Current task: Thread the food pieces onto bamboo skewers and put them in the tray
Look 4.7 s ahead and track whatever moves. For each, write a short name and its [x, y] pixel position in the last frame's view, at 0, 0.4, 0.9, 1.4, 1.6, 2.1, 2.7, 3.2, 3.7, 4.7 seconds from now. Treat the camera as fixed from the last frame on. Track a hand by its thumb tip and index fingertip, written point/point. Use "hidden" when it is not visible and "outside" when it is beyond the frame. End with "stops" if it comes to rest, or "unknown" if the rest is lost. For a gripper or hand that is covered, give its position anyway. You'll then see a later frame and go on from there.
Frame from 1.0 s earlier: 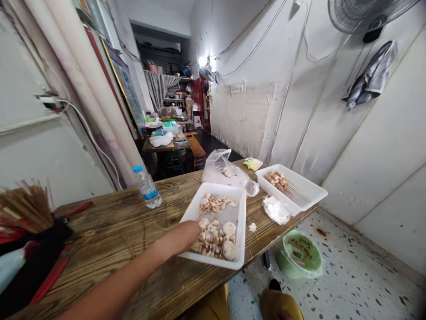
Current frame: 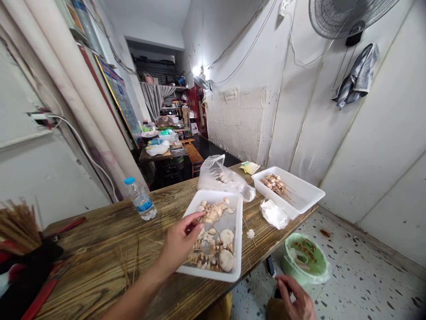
bamboo skewer with food pieces: [208, 218] [228, 209] [240, 197] [225, 186] [220, 189] [223, 191] [219, 191] [217, 193] [218, 196] [216, 198]
left hand: [204, 223]/[206, 217] [231, 215]/[226, 211] [245, 203]/[243, 199] [226, 188]/[232, 195] [218, 188]/[224, 195] [223, 194]/[228, 199] [219, 190]/[225, 196] [217, 189]/[222, 192] [212, 190]/[220, 191] unknown

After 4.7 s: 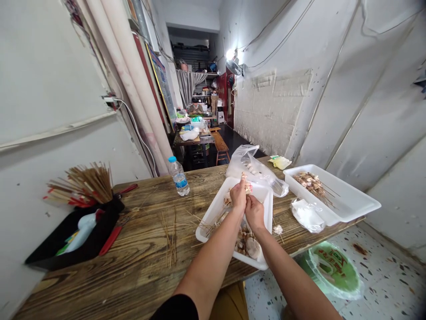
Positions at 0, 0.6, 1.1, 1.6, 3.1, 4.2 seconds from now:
bamboo skewer with food pieces: [247, 188] [244, 191] [239, 194] [245, 190] [271, 193] [271, 195]
right hand: [249, 198]/[242, 200] [246, 199]/[240, 201] [242, 202]/[237, 205] [249, 198]/[243, 200] [269, 199]/[264, 203] [268, 201]/[260, 202]

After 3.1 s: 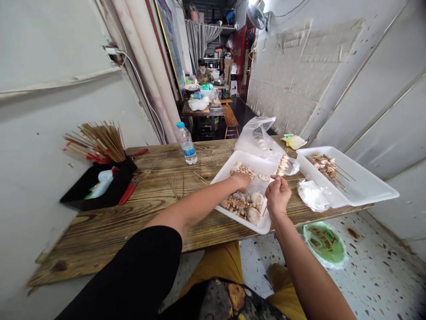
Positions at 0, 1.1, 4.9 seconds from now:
bamboo skewer with food pieces: [282, 170] [280, 172] [294, 179]
right hand: [278, 175]/[272, 178] [276, 177]/[268, 178] [290, 187]/[283, 190]

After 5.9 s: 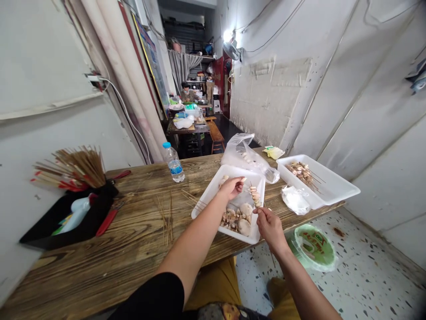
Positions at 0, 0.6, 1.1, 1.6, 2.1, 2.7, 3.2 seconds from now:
bamboo skewer with food pieces: [256, 200] [249, 196] stops
left hand: [244, 178]/[245, 178] [240, 170]/[242, 176] stops
right hand: [256, 208]/[252, 213] [251, 205]/[247, 210] [249, 204]/[245, 208] stops

